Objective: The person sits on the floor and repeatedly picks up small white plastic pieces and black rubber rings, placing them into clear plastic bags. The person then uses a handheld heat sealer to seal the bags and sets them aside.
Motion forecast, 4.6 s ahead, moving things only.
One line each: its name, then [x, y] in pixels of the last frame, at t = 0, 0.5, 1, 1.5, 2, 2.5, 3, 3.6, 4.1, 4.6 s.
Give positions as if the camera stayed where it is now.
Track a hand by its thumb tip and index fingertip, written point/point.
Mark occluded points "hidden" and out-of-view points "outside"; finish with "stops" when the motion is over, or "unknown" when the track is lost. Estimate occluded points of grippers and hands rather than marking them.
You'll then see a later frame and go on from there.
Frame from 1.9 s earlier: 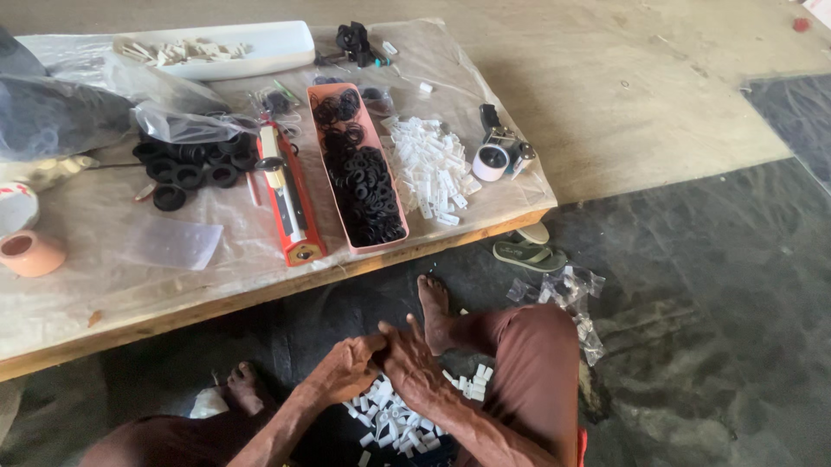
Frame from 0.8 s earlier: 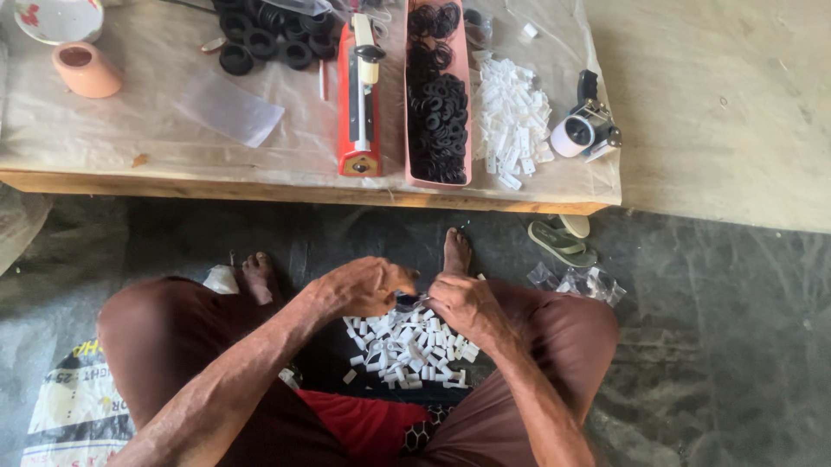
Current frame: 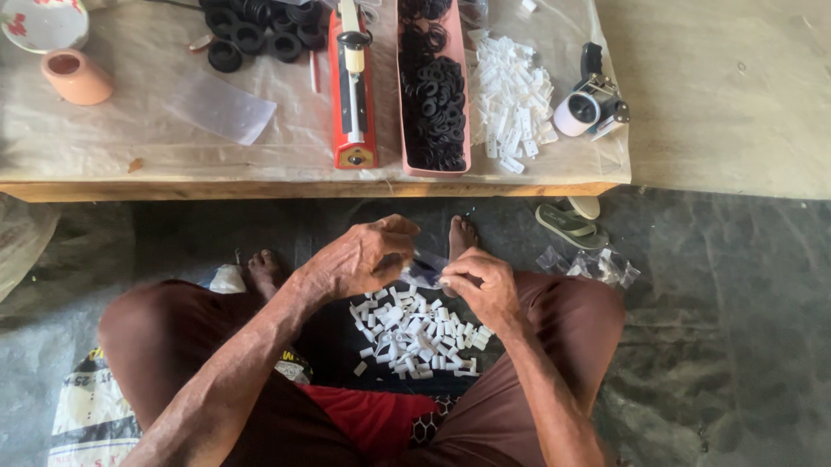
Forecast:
clear bag filled with rings and white pieces: [423, 269] [422, 264] [431, 264] [418, 249] [424, 251] [418, 253] [401, 281] [425, 272] [430, 270] [375, 203]
left hand: [397, 265]/[403, 260] [409, 243]/[407, 230] [424, 243]/[417, 207] [407, 223]/[406, 224] [401, 214]/[402, 219] [411, 231]/[405, 237] [393, 256]/[400, 253] [415, 267]/[419, 259] [394, 248]/[389, 208] [346, 200]/[353, 182]
right hand: [442, 281]/[443, 273] [449, 263]/[458, 259] [462, 244]/[465, 250] [445, 257]/[444, 246] [455, 244]/[454, 246] [449, 247]/[452, 248] [435, 274]/[443, 277] [415, 290]/[431, 254] [438, 250]/[437, 256] [414, 164]/[411, 187]

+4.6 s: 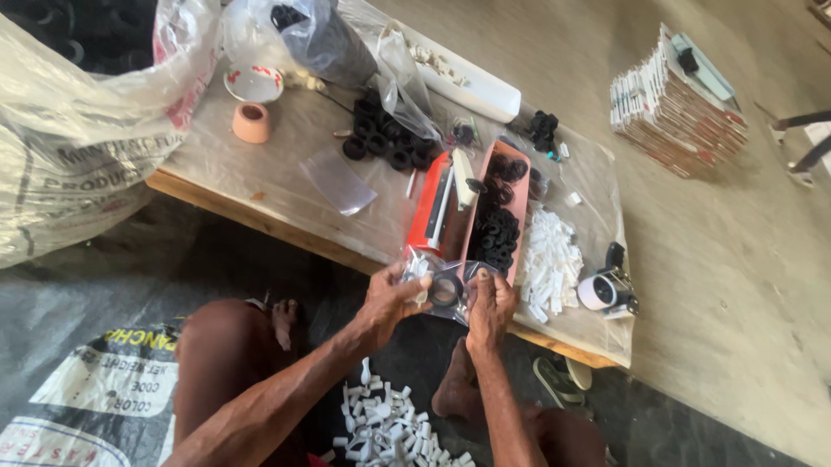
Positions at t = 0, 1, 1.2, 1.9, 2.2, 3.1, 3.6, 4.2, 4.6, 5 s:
clear bag filled with rings and white pieces: [443, 288] [434, 210] [433, 215] [431, 206] [430, 209] [430, 207] [427, 206] [425, 223] [441, 265] [463, 310]
left hand: [428, 278]/[430, 266] [426, 199]/[417, 194] [431, 206]/[415, 202] [424, 204]/[410, 196] [423, 205]/[410, 195] [426, 200]/[411, 191] [426, 201]/[411, 192] [420, 215]/[408, 207] [433, 255]/[416, 225] [455, 305]/[448, 282]
right hand: [482, 269]/[473, 286] [497, 121]/[505, 111] [445, 143]/[464, 122] [439, 177]/[466, 159] [443, 182]/[469, 165] [440, 192]/[467, 179] [440, 193]/[465, 180] [460, 170]/[478, 157] [530, 250]/[514, 237] [501, 335]/[490, 309]

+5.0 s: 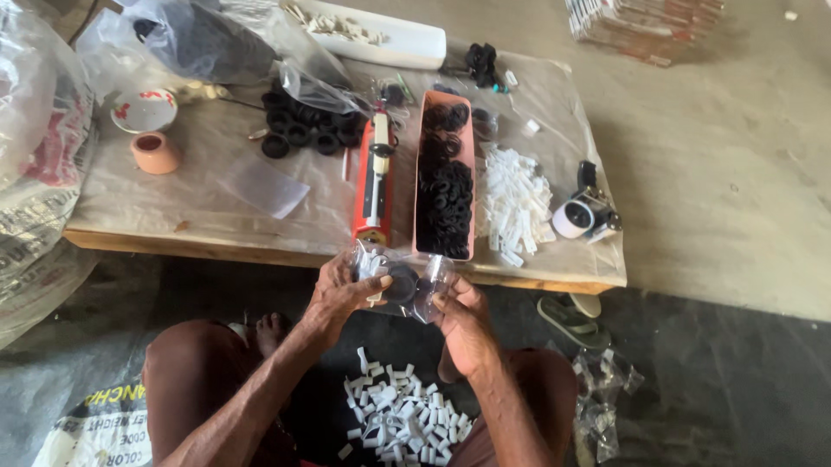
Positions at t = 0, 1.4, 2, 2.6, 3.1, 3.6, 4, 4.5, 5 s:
clear bag filled with rings and white pieces: [401, 283] [514, 264] [592, 378] hidden hidden hidden hidden hidden hidden
stack of clear plastic bags: [265, 185] [265, 185] [265, 185] [265, 185] [265, 185] [265, 185] [276, 171] [275, 169] [282, 165]
left hand: [386, 280]/[382, 258] [356, 268]/[354, 257] [319, 230]/[319, 223] [289, 177]/[289, 170] [294, 199]/[284, 183] [298, 195]/[285, 184] [298, 201]/[286, 192] [282, 190]/[279, 191] [282, 184]/[281, 178]
right hand: [443, 298]/[434, 274] [547, 285]/[541, 277] [625, 373]/[622, 369] [379, 311]/[373, 291] [382, 324]/[369, 313] [387, 321]/[373, 312] [388, 318]/[375, 309] [383, 325]/[375, 309] [381, 324]/[372, 304]

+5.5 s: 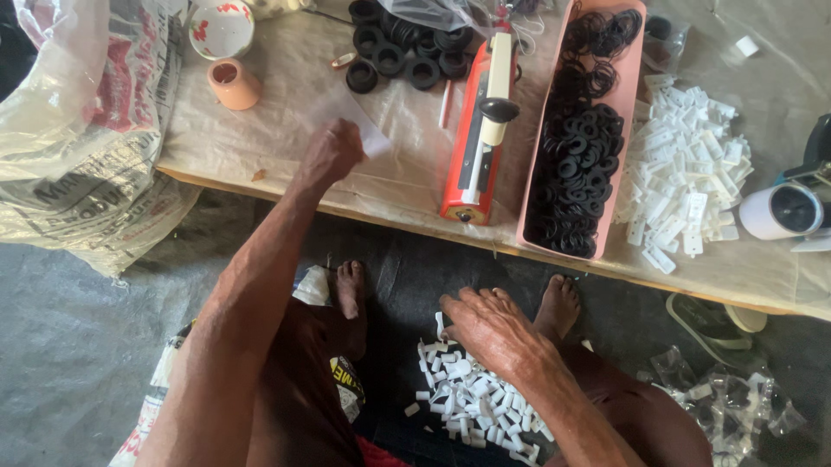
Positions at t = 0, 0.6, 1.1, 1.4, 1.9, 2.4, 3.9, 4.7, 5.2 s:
empty clear plastic bag: hidden hidden [332, 109] [332, 109] [328, 100] [337, 97] [322, 67] [331, 61] [416, 219]
stack of clear plastic bags: [357, 127] [349, 138] [349, 138] [349, 138] [352, 125] [372, 121] [355, 127] [367, 110] [367, 110]
left hand: [370, 146]/[359, 143] [338, 142]/[304, 110] [321, 118]/[309, 121] [317, 113]/[307, 119] [310, 102]/[302, 110] [314, 100]/[307, 102] [304, 87]/[305, 70] [310, 73]/[311, 69] [315, 169]/[327, 174]
right hand: [445, 337]/[444, 305] [452, 343]/[447, 307] [457, 343]/[450, 306] [451, 344]/[455, 310] [446, 336]/[445, 301] [447, 334]/[451, 307] [446, 330]/[453, 307] [447, 325]/[456, 306] [435, 271]/[431, 248]

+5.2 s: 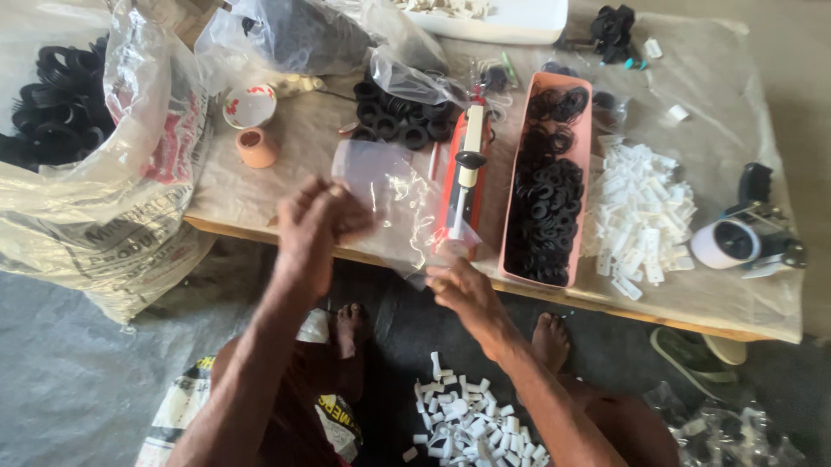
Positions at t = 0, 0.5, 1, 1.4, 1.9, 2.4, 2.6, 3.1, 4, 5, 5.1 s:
empty clear plastic bag: [415, 233] [446, 252] [450, 267] [462, 264] [465, 259] [472, 257] [473, 261] [470, 263] [463, 249] [461, 244] [457, 244]
left hand: [338, 190]/[347, 195] [380, 232]/[388, 228] [408, 242]/[411, 245] [420, 235]/[421, 245] [424, 233]/[425, 242] [427, 234]/[428, 242] [428, 235]/[430, 242] [429, 236]/[431, 243] [419, 226]/[419, 235] [413, 222]/[416, 219] [407, 220]/[398, 195]
right hand: [432, 278]/[429, 264] [485, 280]/[480, 281] [488, 291]/[483, 288] [485, 286]/[493, 293] [496, 281]/[492, 277] [507, 268]/[507, 296] [501, 277]/[501, 273] [495, 270]/[503, 286] [491, 281]/[496, 293] [494, 272]/[511, 300] [490, 276]/[494, 283]

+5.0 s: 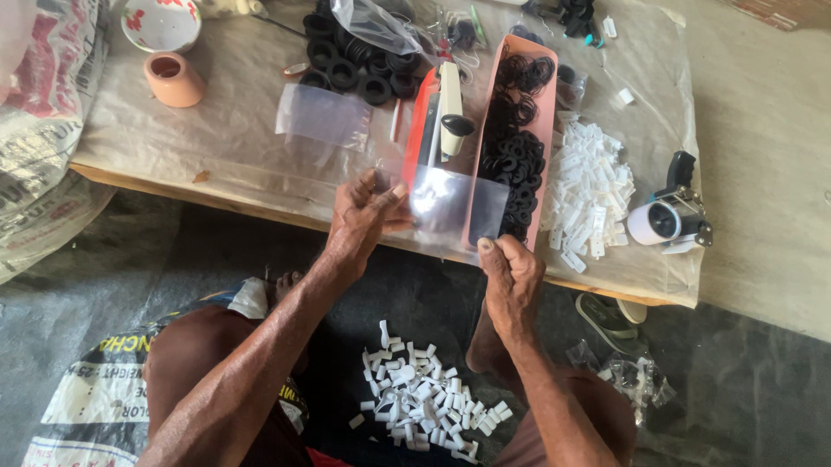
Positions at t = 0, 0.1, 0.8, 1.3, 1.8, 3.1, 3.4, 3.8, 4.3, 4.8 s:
empty clear plastic bag: [449, 211] [446, 211] [443, 253] [447, 259] [445, 269] [438, 271] [452, 268] stops
left hand: [403, 184]/[401, 182] [398, 181]/[384, 153] [456, 251]/[449, 236] [457, 248]/[453, 243] [460, 254]/[456, 250] [457, 232]/[437, 238] [456, 232]/[443, 235] [453, 237]/[449, 236] stops
right hand: [483, 242]/[492, 270] [480, 246]/[478, 253] [469, 260]/[476, 264] [464, 259]/[470, 262] [461, 263]/[459, 254] [471, 259]/[452, 260] [468, 255]/[458, 254] stops

